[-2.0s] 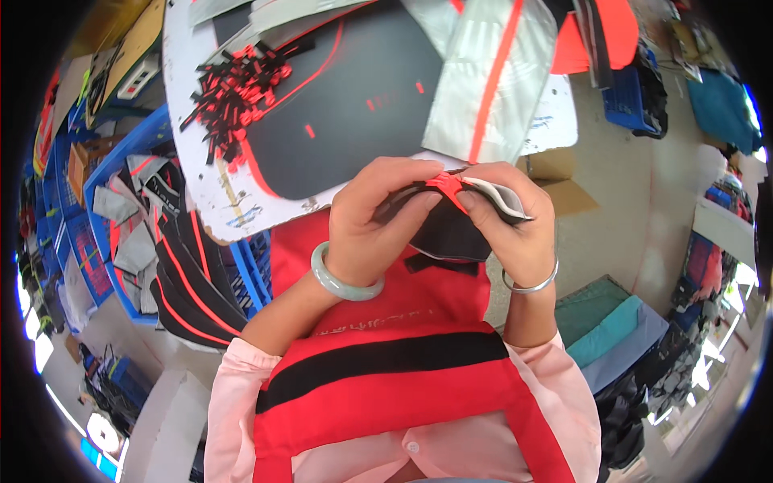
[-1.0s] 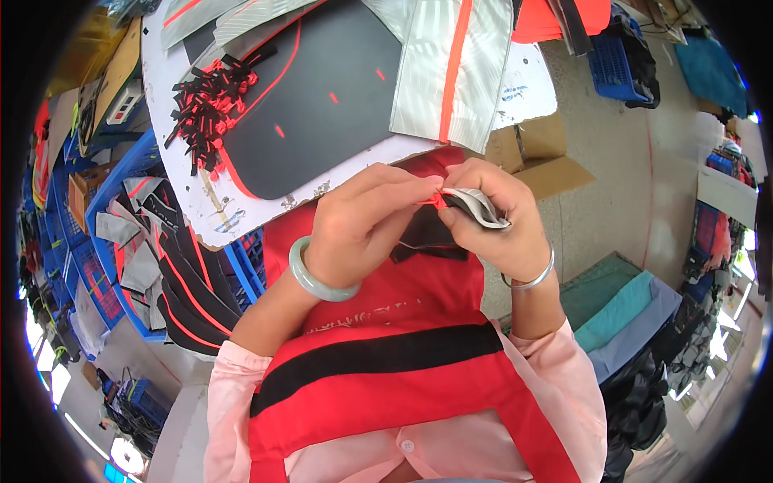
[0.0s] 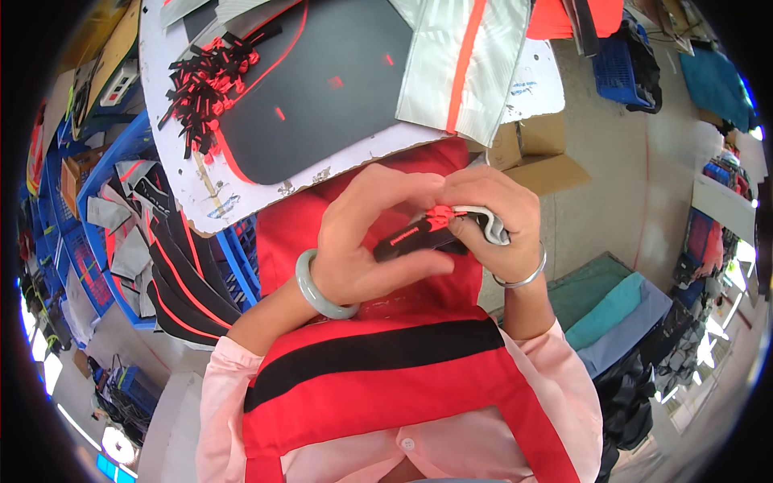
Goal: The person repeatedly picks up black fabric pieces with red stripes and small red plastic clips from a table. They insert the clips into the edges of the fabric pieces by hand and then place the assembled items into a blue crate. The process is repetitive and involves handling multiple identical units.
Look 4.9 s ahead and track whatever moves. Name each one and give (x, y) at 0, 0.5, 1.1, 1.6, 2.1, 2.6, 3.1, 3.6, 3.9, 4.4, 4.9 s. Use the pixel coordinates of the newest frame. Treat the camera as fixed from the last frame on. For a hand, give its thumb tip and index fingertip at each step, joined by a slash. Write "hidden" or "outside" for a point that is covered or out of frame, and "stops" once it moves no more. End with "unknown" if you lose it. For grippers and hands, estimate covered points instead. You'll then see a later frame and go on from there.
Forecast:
black fabric strip with red zipper and silver backing: (437, 239) (418, 224) (411, 220) (421, 226) (413, 225) (402, 228) (409, 227) (400, 202) (392, 199) (377, 187) (383, 193)
small red zipper slider with black pull tab: (438, 217) (411, 199) (402, 191) (410, 201) (399, 193) (396, 197) (398, 186) (369, 174) (358, 173) (336, 182) (331, 176)
left hand: (436, 237)/(445, 203) (398, 240)/(388, 209) (396, 198)/(395, 182) (404, 208)/(403, 194) (391, 202)/(392, 187) (384, 203)/(388, 189) (392, 195)/(396, 180) (349, 175)/(362, 165) (345, 178)/(350, 177) (334, 183)/(338, 192) (339, 178)/(348, 184)
right hand: (441, 217)/(441, 199) (418, 202)/(411, 183) (416, 198)/(406, 180) (420, 202)/(412, 188) (412, 202)/(403, 184) (409, 204)/(400, 187) (411, 197)/(407, 182) (381, 160)/(386, 152) (363, 154)/(364, 139) (355, 202)/(338, 192) (362, 207)/(352, 204)

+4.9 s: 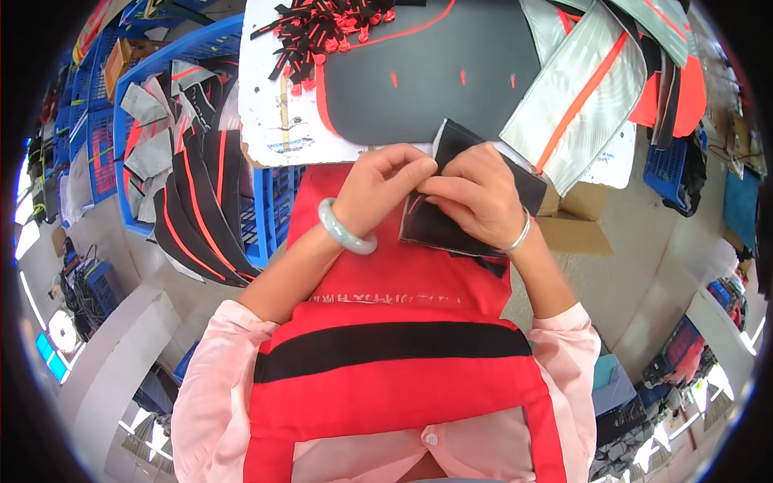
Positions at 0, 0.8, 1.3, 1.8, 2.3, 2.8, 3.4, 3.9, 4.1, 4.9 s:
black fabric strip with red zipper and silver backing: (471, 199) (450, 178) (440, 159) (394, 204) (193, 204) (253, 210) (220, 190) stops
black fabric strip with red zipper and silver backing: (658, 18) (658, 18) (658, 18) (658, 18) (658, 18) (658, 18) (658, 18) (658, 18) outside (530, 169)
small red zipper slider with black pull tab: (423, 162) (417, 152) (453, 173) (477, 222) hidden hidden hidden hidden hidden hidden
left hand: (429, 167)/(432, 176) (415, 122)/(415, 123) (403, 99)/(402, 97) (335, 197)/(329, 182) (168, 334)/(175, 329) (278, 305)/(283, 316) (219, 194)/(213, 181) (377, 148)/(384, 126) (379, 148)/(383, 126) (529, 109)/(524, 89)
right hand: (437, 202)/(432, 196) (430, 170)/(423, 171) (462, 192)/(453, 185) (477, 229)/(469, 221) (413, 218)/(404, 199) (561, 87)/(591, 68) (615, 90)/(638, 89) (621, 11)/outside (629, 6)/(627, 2) (588, 199)/(614, 163)

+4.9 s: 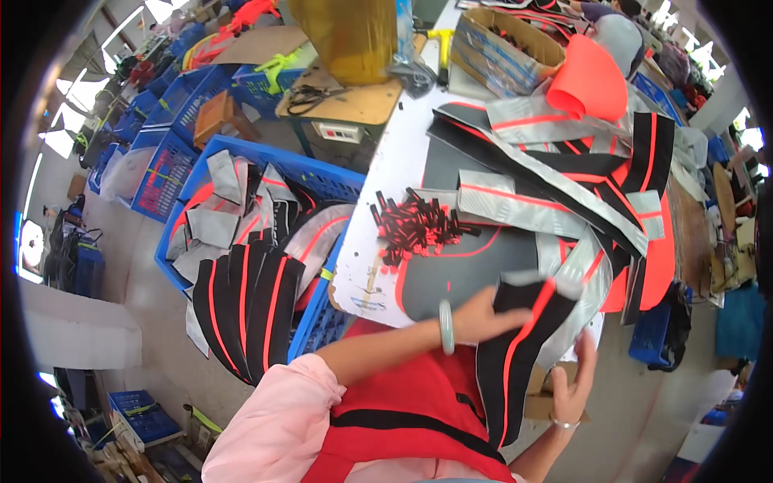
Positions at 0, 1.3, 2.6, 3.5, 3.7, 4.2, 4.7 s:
black fabric strip with red zipper and silver backing: (519, 344) (487, 380) (468, 349) (459, 357) (454, 354) (457, 354) (460, 354)
left hand: (525, 315)/(525, 301) (456, 384)/(439, 375) (454, 295)/(454, 290) (455, 304)/(449, 303) (456, 307)/(454, 303) (457, 304)/(458, 304) (464, 321)/(469, 310)
right hand: (556, 366)/(576, 342) (460, 379)/(461, 378) (467, 320)/(475, 309) (462, 319)/(464, 316) (460, 321)/(467, 320) (463, 329)/(473, 324) (469, 328)/(478, 323)

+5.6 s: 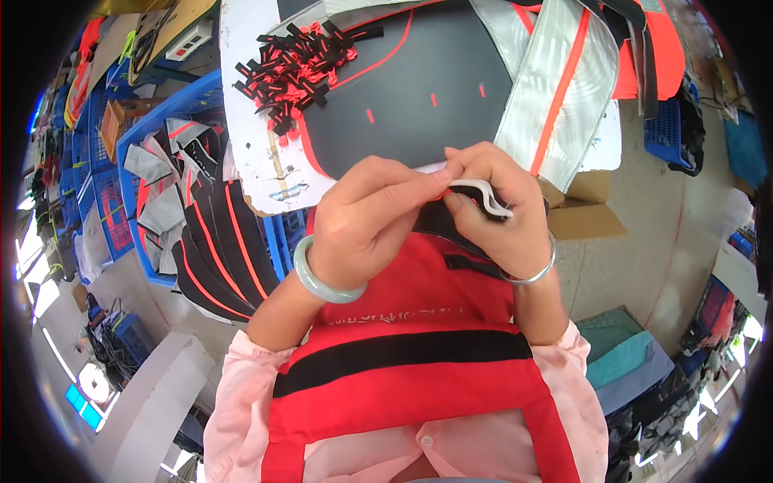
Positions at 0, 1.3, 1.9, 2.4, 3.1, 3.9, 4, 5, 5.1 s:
black fabric strip with red zipper and silver backing: (449, 220) (481, 232) (480, 232) (484, 237) (485, 237) (499, 236) (468, 239) (457, 240) (458, 240)
small red zipper slider with black pull tab: hidden (469, 211) (472, 209) (476, 210) (477, 217) (493, 203) (464, 198) (449, 193) (449, 194)
left hand: (413, 193)/(444, 174) (464, 222)/(470, 198) (461, 215)/(467, 198) (469, 218)/(472, 200) (470, 224)/(476, 207) (477, 230)/(483, 211) (453, 211)/(463, 204) (441, 199)/(446, 193) (442, 199)/(447, 194)
right hand: (448, 202)/(457, 184) (464, 216)/(466, 196) (472, 211)/(467, 192) (475, 208)/(472, 192) (478, 218)/(471, 203) (513, 218)/(505, 201) (481, 207)/(471, 199) (461, 205)/(458, 198) (461, 202)/(457, 196)

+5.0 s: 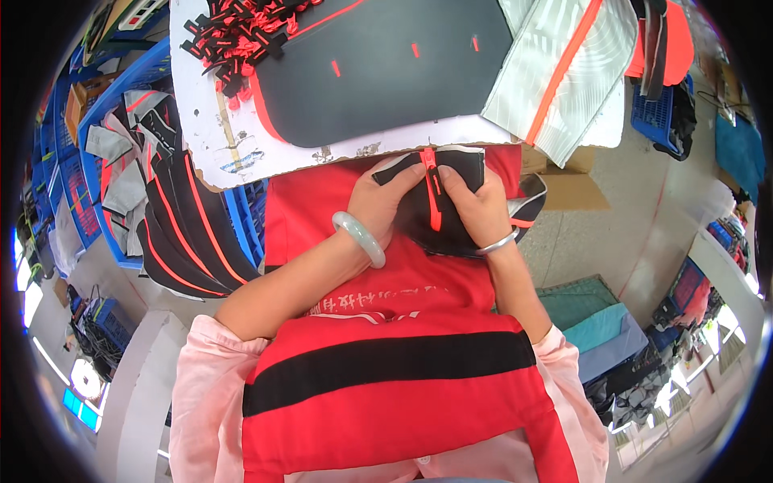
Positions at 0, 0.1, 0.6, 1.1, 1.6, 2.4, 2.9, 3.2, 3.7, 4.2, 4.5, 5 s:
black fabric strip with red zipper and silver backing: (437, 211) (438, 213) (434, 213) (429, 211) (431, 213) (430, 217) (451, 233) (446, 242) (450, 221) (456, 207) (455, 133) (439, 128)
small red zipper slider with black pull tab: (429, 158) (429, 159) (430, 161) (429, 164) (428, 161) (429, 168) (438, 206) (434, 219) (427, 184) (428, 173) (427, 128) (435, 133)
left hand: (420, 165)/(425, 158) (421, 165)/(426, 159) (419, 164)/(424, 157) (418, 162)/(425, 158) (419, 165)/(428, 158) (416, 162)/(427, 161) (427, 217)/(435, 198) (430, 234)/(431, 216) (431, 198)/(429, 189) (418, 163)/(425, 158) (406, 120)/(411, 116) (348, 68)/(351, 66)
right hand: (443, 172)/(439, 164) (443, 169)/(439, 162) (441, 173)/(439, 161) (437, 169)/(438, 158) (434, 173)/(435, 161) (436, 170)/(438, 168) (441, 226)/(440, 205) (438, 232)/(437, 216) (439, 207)/(439, 194) (442, 175)/(452, 141) (414, 158)/(454, 143) (429, 140)/(446, 156)

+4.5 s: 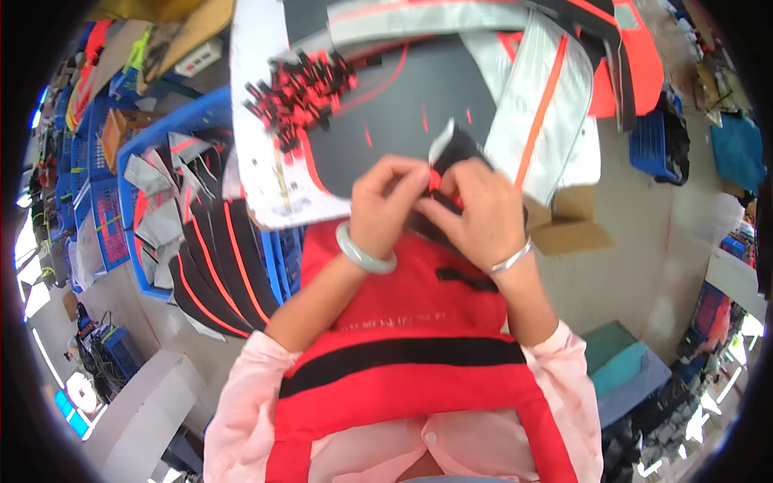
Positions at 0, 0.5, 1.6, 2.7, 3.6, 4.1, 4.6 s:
black fabric strip with red zipper and silver backing: (457, 187) (444, 184) (207, 284) (225, 268) stops
black fabric strip with red zipper and silver backing: (580, 10) (580, 10) (580, 10) outside (471, 123) (429, 263) (445, 261)
small red zipper slider with black pull tab: (434, 181) (441, 188) (204, 324) hidden hidden hidden hidden
left hand: (419, 176)/(422, 173) (378, 138)/(380, 137) (205, 386)/(204, 379) (227, 242)/(220, 227) (442, 95)/(445, 88) (412, 187)/(407, 146) (415, 192)/(429, 180)
right hand: (425, 204)/(453, 191) (436, 193)/(451, 205) (426, 213)/(430, 216) (517, 9)/outside (499, 254)/(491, 229) (426, 171)/(435, 148) (461, 195)/(447, 176)

